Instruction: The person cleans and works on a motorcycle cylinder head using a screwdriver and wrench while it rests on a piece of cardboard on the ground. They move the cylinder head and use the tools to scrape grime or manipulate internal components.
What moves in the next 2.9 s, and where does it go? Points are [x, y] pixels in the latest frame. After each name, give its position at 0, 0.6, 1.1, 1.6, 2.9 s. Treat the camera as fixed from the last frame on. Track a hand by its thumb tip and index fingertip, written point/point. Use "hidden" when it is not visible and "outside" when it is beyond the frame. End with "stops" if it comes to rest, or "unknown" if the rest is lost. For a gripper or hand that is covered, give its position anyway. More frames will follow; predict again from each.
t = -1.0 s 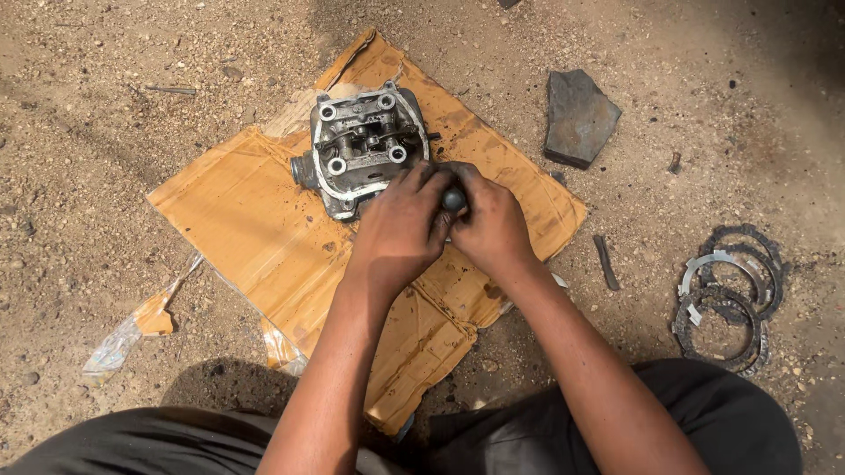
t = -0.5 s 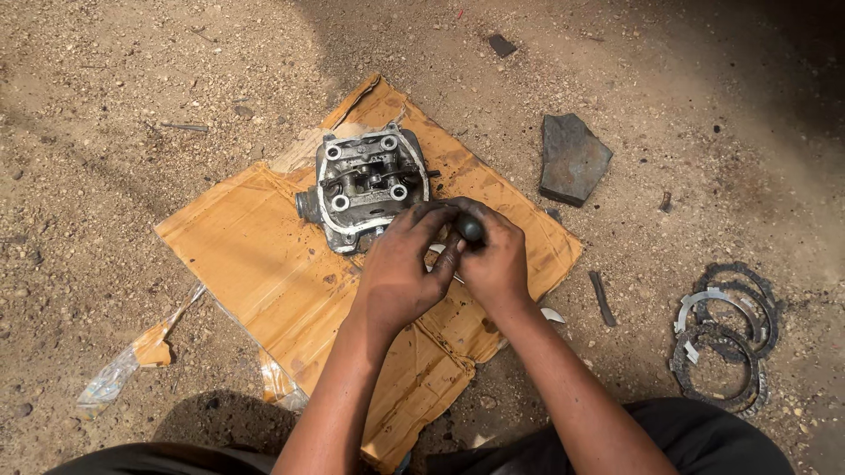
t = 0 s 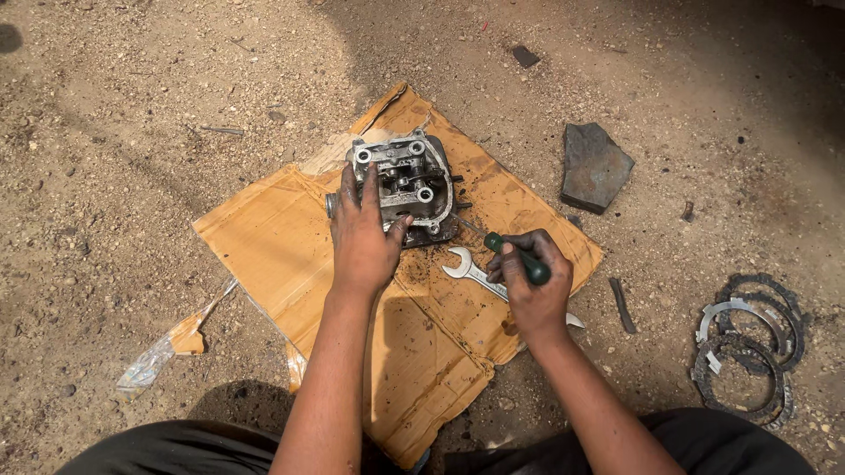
green-handled screwdriver: [506, 248] [470, 272] [487, 268] [491, 281] [491, 262]
left hand: [411, 221]/[371, 164] [398, 211]/[355, 159] [397, 222]/[361, 168] [384, 222]/[364, 175] [412, 231]/[377, 200]
right hand: [504, 245]/[504, 248] [466, 287]/[468, 270] [478, 277]/[487, 268] [488, 285]/[495, 284] [497, 253]/[492, 263]

